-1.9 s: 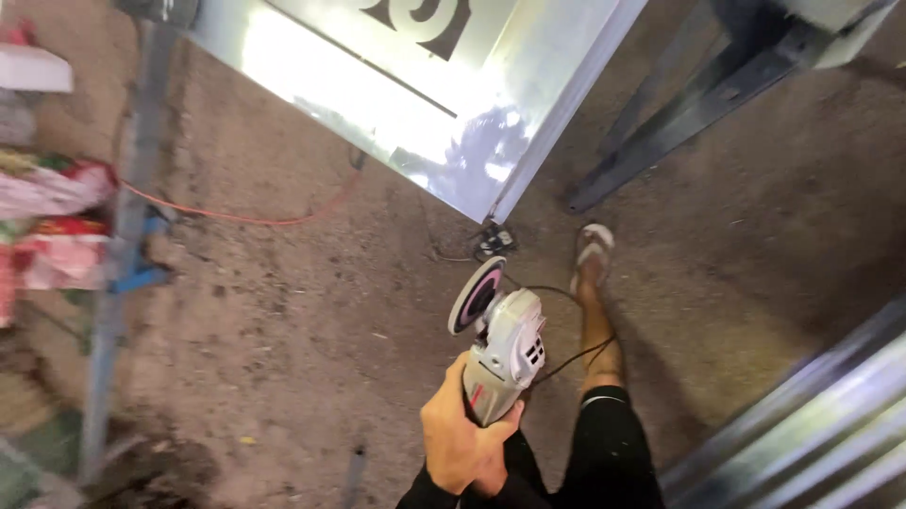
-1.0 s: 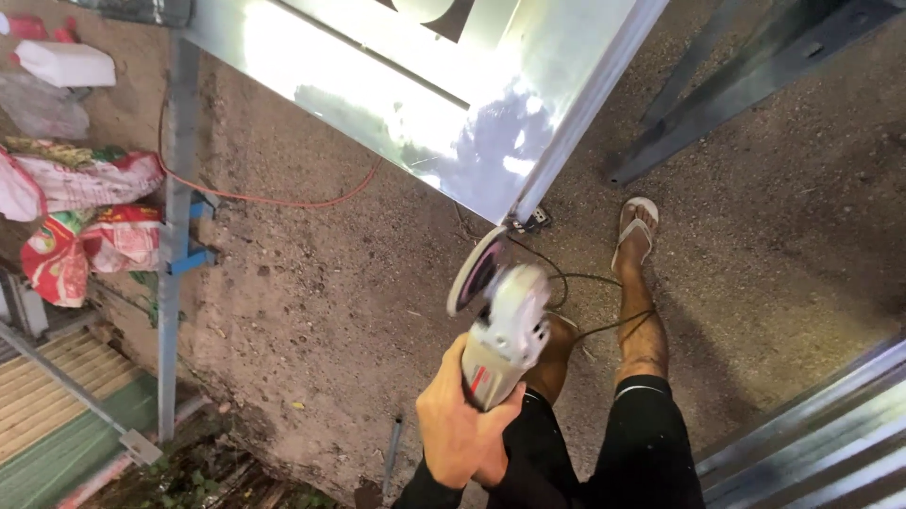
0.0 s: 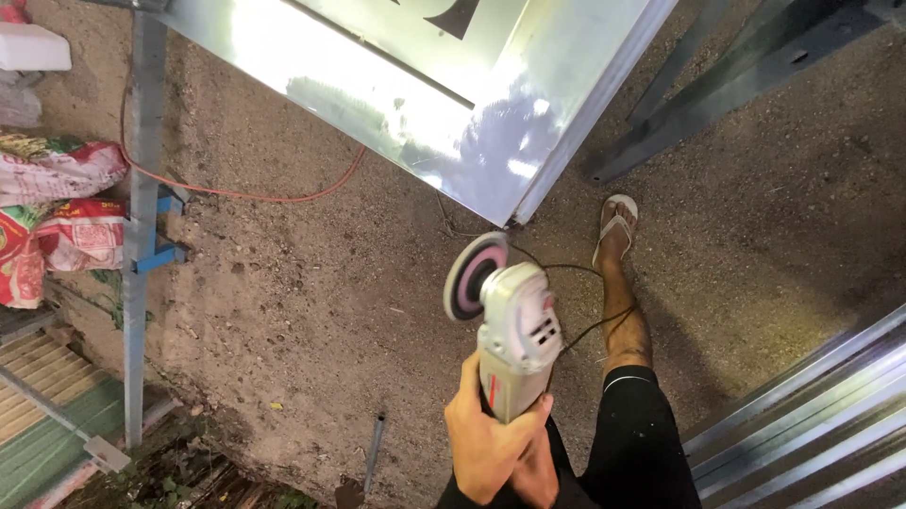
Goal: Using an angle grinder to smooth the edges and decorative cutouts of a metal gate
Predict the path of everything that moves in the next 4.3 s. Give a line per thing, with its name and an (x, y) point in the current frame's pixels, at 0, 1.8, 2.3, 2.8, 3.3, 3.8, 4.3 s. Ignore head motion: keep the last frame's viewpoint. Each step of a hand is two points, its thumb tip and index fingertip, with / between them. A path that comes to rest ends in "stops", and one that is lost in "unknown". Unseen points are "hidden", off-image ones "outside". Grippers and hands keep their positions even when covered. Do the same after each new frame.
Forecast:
grey angle grinder: (515, 339) (548, 296) (549, 292) (553, 319) (622, 321) (630, 313) (637, 311)
left hand: (547, 400)/(499, 353) (563, 346)/(509, 297) (561, 341)/(510, 293) (614, 381)/(547, 315) (665, 382)/(661, 331) (662, 371)/(644, 310) (669, 373)/(639, 302)

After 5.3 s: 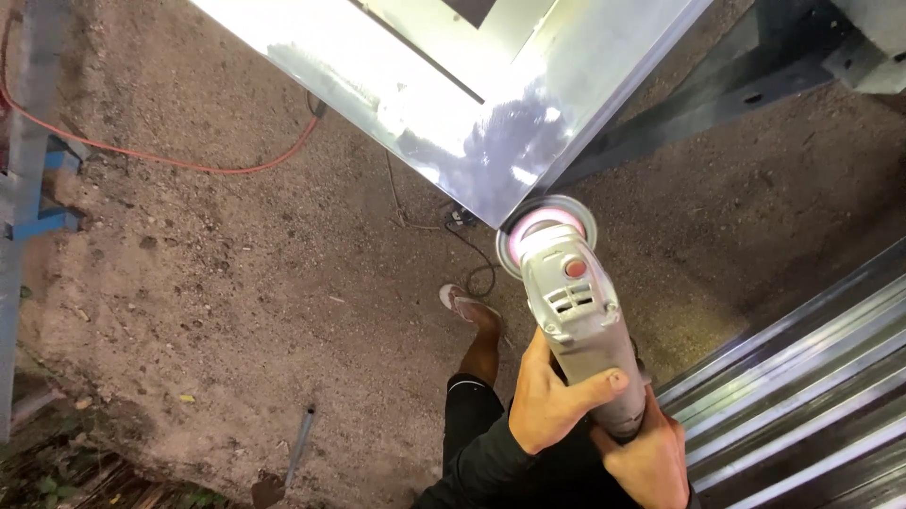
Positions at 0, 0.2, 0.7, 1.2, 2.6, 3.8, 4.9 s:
grey angle grinder: (580, 320) (578, 319) (581, 319) (575, 319) (581, 318) (626, 292) (704, 220)
left hand: (620, 375)/(589, 312) (616, 373)/(586, 312) (618, 376)/(591, 316) (617, 377)/(588, 320) (614, 374)/(585, 314) (633, 345)/(619, 292) (839, 221)/(787, 190)
right hand: (594, 427)/(634, 377) (588, 426)/(625, 382) (595, 434)/(637, 382) (594, 431)/(631, 391) (597, 432)/(641, 373) (669, 431)/(715, 395) (800, 352)/(819, 304)

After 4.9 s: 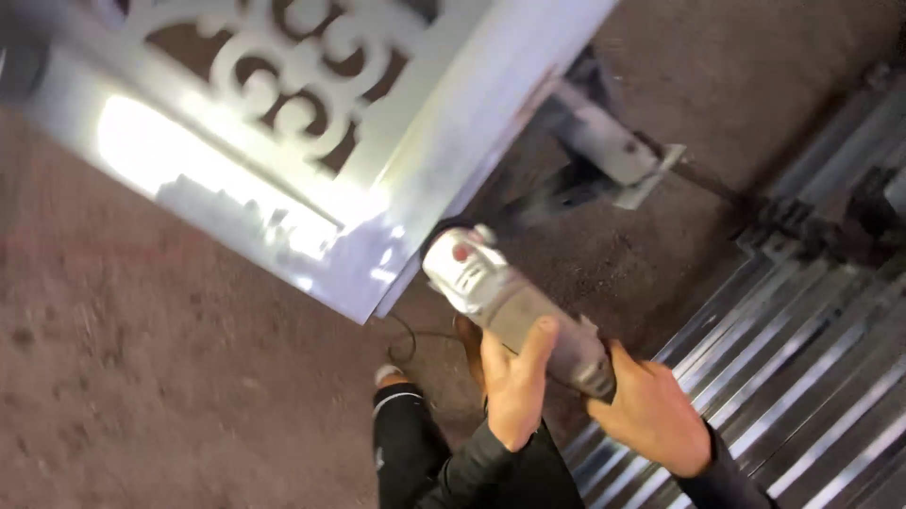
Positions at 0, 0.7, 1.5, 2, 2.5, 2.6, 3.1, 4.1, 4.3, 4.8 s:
grey angle grinder: (512, 305) (651, 123) (653, 115) (643, 138) (659, 122) (666, 110) (690, 98) (680, 108) (709, 82) (671, 101)
left hand: (555, 314)/(540, 290) (708, 128)/(679, 131) (704, 106)/(664, 129) (701, 121)/(659, 135) (730, 95)/(688, 112) (729, 92)/(697, 113) (762, 76)/(713, 99) (740, 82)/(722, 110) (780, 63)/(723, 81) (727, 87)/(702, 98)
right hand: (596, 396)/(608, 358) (701, 270)/(712, 250) (708, 267)/(723, 253) (718, 268)/(732, 252) (727, 255)/(758, 248) (735, 249)/(764, 244) (752, 235)/(772, 225) (765, 226)/(788, 220) (774, 221)/(804, 233) (739, 233)/(769, 214)

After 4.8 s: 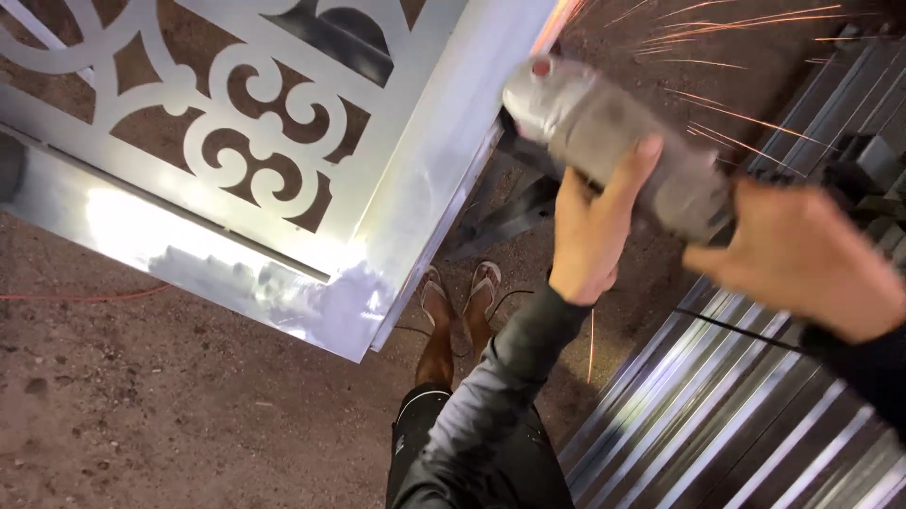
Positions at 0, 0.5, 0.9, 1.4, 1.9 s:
grey angle grinder: (612, 144) (577, 209) (638, 106) (593, 183) (499, 341)
left hand: (649, 149)/(637, 142) (632, 219)/(599, 202) (684, 132)/(661, 123) (639, 197)/(626, 185) (544, 337)/(539, 359)
right hand: (687, 257)/(714, 235) (661, 311)/(667, 291) (690, 241)/(704, 218) (667, 286)/(692, 262) (600, 394)/(598, 360)

